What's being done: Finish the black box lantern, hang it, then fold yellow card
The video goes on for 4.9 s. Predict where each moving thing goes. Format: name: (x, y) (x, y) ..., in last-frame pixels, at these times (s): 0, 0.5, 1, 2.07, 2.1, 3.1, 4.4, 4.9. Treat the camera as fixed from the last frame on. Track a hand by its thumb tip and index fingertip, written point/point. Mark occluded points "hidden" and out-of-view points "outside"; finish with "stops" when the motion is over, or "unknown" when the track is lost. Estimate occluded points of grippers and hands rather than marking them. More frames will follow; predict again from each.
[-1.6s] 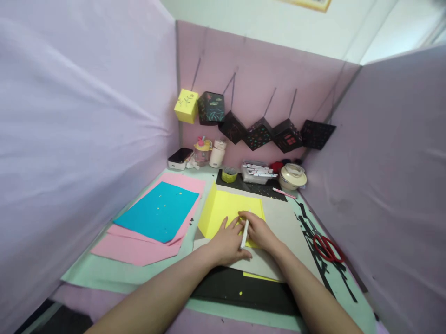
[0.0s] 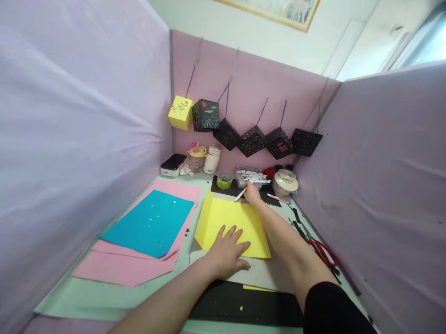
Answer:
white pen: (240, 194) (277, 224) (263, 231) (260, 235) (259, 236) (267, 219) (264, 233) (268, 225)
clear plastic ruler: hidden (269, 212) (240, 207) (244, 230) (244, 230) (250, 262) (250, 270) (251, 270)
right hand: (245, 190)/(245, 188) (279, 216)/(284, 215) (256, 221)/(263, 222) (261, 228)/(260, 225) (262, 229)/(260, 225) (263, 218)/(265, 219) (266, 229)/(263, 225) (267, 221)/(268, 223)

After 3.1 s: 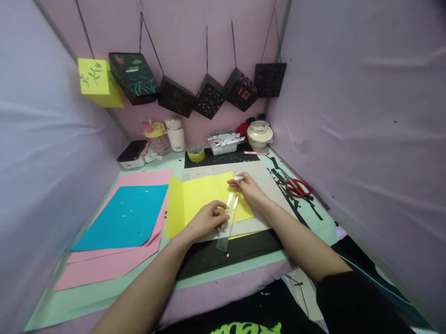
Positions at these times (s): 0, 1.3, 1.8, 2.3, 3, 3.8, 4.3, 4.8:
yellow folded card: (206, 199) (201, 192) (201, 192) (202, 190) stops
white pen: (238, 178) (240, 192) (242, 183) (241, 186) (239, 191) stops
clear plastic ruler: (228, 221) (230, 226) (232, 226) (232, 229) (231, 230) (231, 226) (228, 234) (230, 229)
left hand: (231, 216)/(228, 210) (233, 224)/(231, 203) (233, 227)/(230, 203) (233, 227)/(233, 210) (239, 241)/(225, 222) (228, 233)/(227, 222) (231, 228)/(237, 218) (231, 224)/(236, 211)
right hand: (234, 178)/(237, 179) (241, 187)/(238, 185) (241, 179)/(242, 181) (241, 181)/(240, 181) (239, 187)/(238, 184) stops

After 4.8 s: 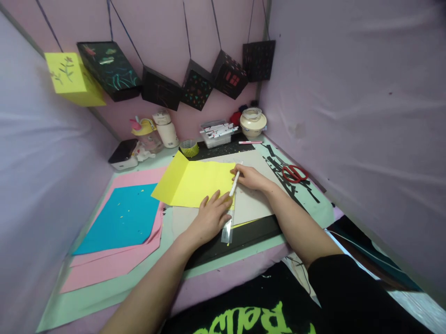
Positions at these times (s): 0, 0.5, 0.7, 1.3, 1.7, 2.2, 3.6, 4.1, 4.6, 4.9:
white pen: (235, 182) (235, 182) (235, 182) (235, 182) (235, 182) (235, 183) (235, 182) (268, 153) (246, 161) (248, 165)
right hand: (235, 178)/(233, 175) (235, 178)/(233, 175) (235, 178)/(233, 175) (235, 178)/(233, 175) (235, 178)/(233, 176) (235, 177)/(233, 175) (234, 177)/(234, 175) (253, 146)/(248, 153) (233, 173)/(235, 178) (237, 180)/(237, 180)

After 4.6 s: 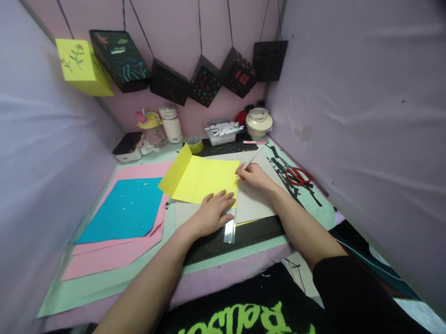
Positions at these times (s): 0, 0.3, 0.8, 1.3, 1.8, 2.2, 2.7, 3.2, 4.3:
yellow folded card: (201, 179) (201, 179) (201, 179) (201, 179) (201, 179) (201, 179) (201, 179) (201, 179) (211, 179)
white pen: (252, 160) (254, 165) (252, 171) (251, 173) (250, 174) (249, 173) (263, 171) (242, 191) (249, 187)
right hand: (238, 171)/(240, 176) (242, 178)/(241, 179) (242, 184)/(244, 185) (241, 184)/(242, 186) (240, 185)/(242, 187) (240, 185)/(242, 186) (244, 174)/(242, 176) (235, 187)/(232, 180) (242, 183)/(239, 177)

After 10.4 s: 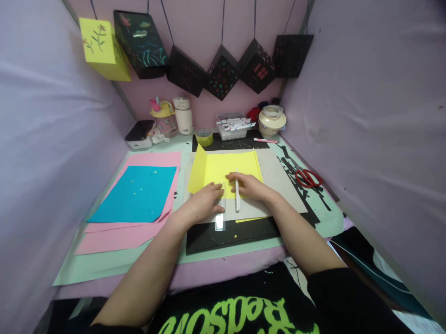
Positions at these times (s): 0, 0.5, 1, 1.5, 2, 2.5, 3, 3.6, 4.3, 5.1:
yellow folded card: (224, 172) (224, 172) (224, 172) (224, 172) (224, 172) (224, 172) (224, 172) (225, 171) (237, 172) (237, 172)
white pen: (238, 195) (238, 194) (237, 194) (247, 165) (240, 168) (239, 168) (239, 168) (231, 186) (231, 195) (231, 196)
left hand: (224, 208)/(225, 196) (224, 209)/(225, 196) (224, 209)/(224, 195) (223, 209)/(224, 197) (224, 209)/(224, 198) (224, 209)/(224, 197) (224, 209)/(224, 197) (216, 207)/(215, 196) (216, 212)/(217, 195) (220, 216)/(220, 195)
right hand: (235, 188)/(227, 183) (235, 188)/(227, 182) (233, 188)/(226, 181) (230, 171)/(228, 174) (228, 175)/(233, 178) (227, 176)/(232, 179) (227, 175)/(234, 178) (227, 181)/(223, 175) (224, 192)/(216, 184) (224, 193)/(217, 184)

